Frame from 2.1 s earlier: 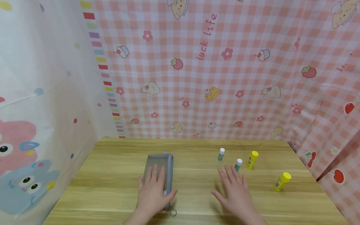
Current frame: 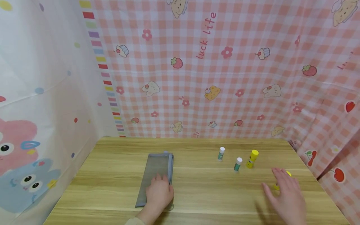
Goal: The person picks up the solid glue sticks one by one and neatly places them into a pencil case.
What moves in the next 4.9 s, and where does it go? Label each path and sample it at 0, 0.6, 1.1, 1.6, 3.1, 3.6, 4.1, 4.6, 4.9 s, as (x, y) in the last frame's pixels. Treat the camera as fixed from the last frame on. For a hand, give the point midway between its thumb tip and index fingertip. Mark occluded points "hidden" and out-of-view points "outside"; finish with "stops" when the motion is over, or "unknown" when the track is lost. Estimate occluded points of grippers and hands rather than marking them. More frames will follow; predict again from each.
yellow glue stick: (282, 181) (282, 181) (282, 181) (282, 181) (280, 178) (270, 173) (253, 169) (232, 170) (217, 170)
right hand: (262, 173) (276, 174) (282, 174) (284, 173) (277, 172) (267, 166) (250, 162) (229, 162) (215, 162)

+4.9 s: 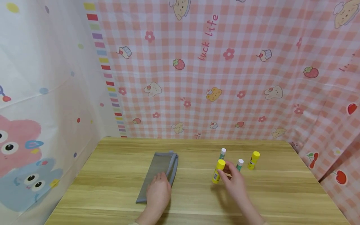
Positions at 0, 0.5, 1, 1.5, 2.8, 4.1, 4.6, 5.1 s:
yellow glue stick: (218, 171) (202, 171) (191, 171) (182, 169) (176, 172) (158, 168) stops
right hand: (216, 163) (201, 163) (191, 162) (183, 160) (177, 164) (180, 163) (190, 164) (200, 164)

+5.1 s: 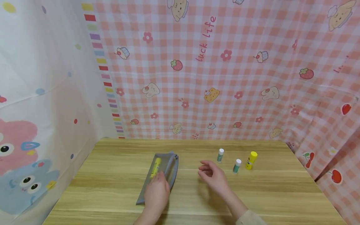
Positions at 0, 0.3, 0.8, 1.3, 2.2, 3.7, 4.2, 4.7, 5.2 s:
yellow glue stick: (251, 161) (251, 161) (251, 161) (251, 161) (251, 161) (251, 160) (255, 162) (259, 162) (259, 159)
right hand: (198, 164) (202, 164) (218, 161) (235, 159) (253, 157) (249, 154) (254, 155) (256, 156) (257, 153)

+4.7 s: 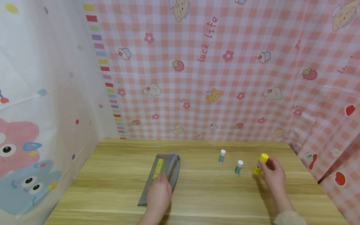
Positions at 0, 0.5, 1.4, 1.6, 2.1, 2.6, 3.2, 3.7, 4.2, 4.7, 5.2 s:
yellow glue stick: (261, 164) (261, 161) (244, 158) (239, 159) (224, 163) (210, 170) (194, 175) (184, 175) (180, 174) (178, 175) (176, 176)
right hand: (258, 157) (259, 154) (242, 151) (237, 152) (222, 156) (209, 161) (193, 165) (184, 165) (180, 164) (177, 166) (177, 167)

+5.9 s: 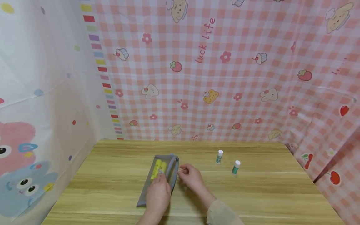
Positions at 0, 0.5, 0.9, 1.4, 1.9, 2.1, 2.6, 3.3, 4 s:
right hand: (178, 168) (181, 167) (186, 167) (199, 168) (213, 166) (219, 164) (233, 161) (238, 159) (234, 161)

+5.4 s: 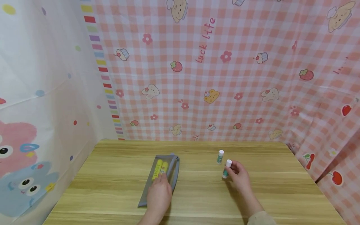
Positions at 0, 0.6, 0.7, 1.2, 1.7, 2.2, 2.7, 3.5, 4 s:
green glue stick with white cap: (227, 169) (215, 171) (212, 171) (199, 172) (190, 172) (183, 172) (178, 172) (172, 173) (167, 172)
right hand: (224, 163) (212, 164) (210, 164) (197, 165) (188, 165) (182, 165) (177, 165) stops

